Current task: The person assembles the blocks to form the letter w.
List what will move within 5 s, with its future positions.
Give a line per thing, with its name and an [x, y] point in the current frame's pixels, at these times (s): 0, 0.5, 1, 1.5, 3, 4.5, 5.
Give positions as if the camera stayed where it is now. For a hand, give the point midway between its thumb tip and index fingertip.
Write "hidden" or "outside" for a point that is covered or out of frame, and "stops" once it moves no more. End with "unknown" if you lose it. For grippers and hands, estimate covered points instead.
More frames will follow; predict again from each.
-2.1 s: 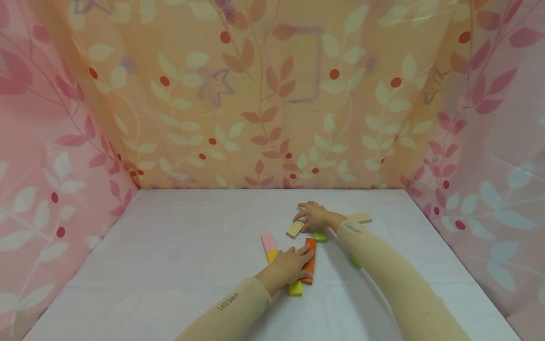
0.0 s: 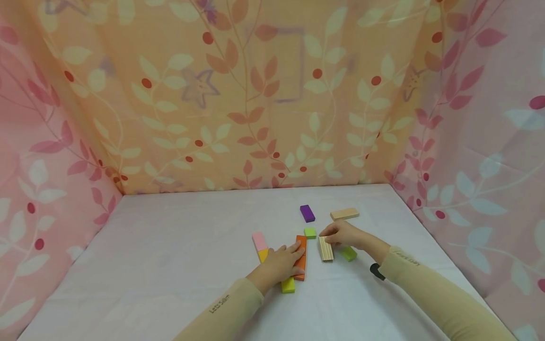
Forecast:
purple block: [307, 213] [307, 213] [307, 213] [307, 213] [307, 213] [334, 240] [347, 241]
right hand: [322, 240] [324, 251] [324, 248] [324, 246] [308, 209] [331, 235] [345, 237]

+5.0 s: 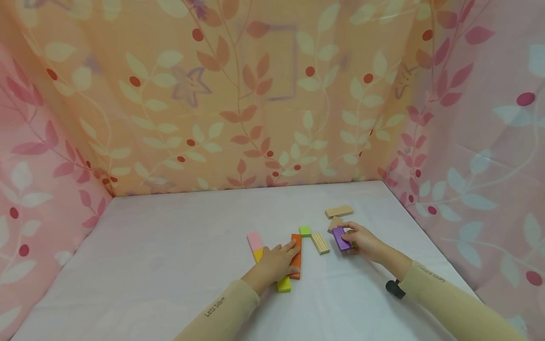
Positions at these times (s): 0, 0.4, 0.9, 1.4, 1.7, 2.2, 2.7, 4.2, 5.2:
purple block: [341, 239] [335, 265] [333, 266] [331, 263] stops
green square block: [348, 245] [348, 245] [348, 245] [348, 245] [348, 245] [348, 245] [348, 245] [354, 273] [351, 276]
right hand: [340, 234] [331, 258] [330, 267] [328, 264] [328, 263] [328, 262] [353, 237] [349, 273] [345, 230]

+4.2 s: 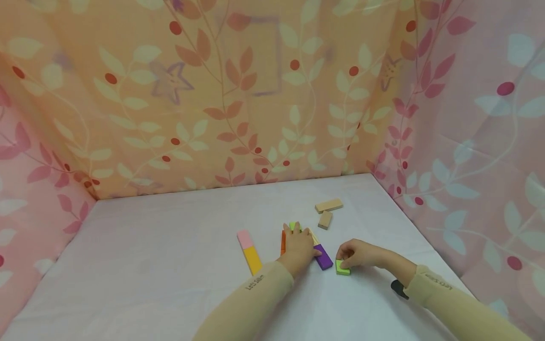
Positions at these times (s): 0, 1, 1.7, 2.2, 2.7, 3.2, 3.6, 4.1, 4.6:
long plain wooden block: [329, 206] [329, 206] [329, 206] [330, 208] [352, 210] [351, 238] [348, 245] stops
right hand: [339, 267] [335, 224] [338, 205] [339, 212] [360, 201] [351, 226] [347, 238] stops

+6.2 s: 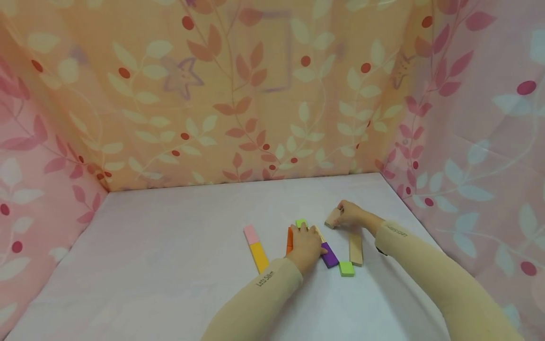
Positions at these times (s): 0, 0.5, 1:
short plain wooden block: [334, 218] [353, 220] [354, 223]
right hand: [336, 219] [351, 215] [353, 223]

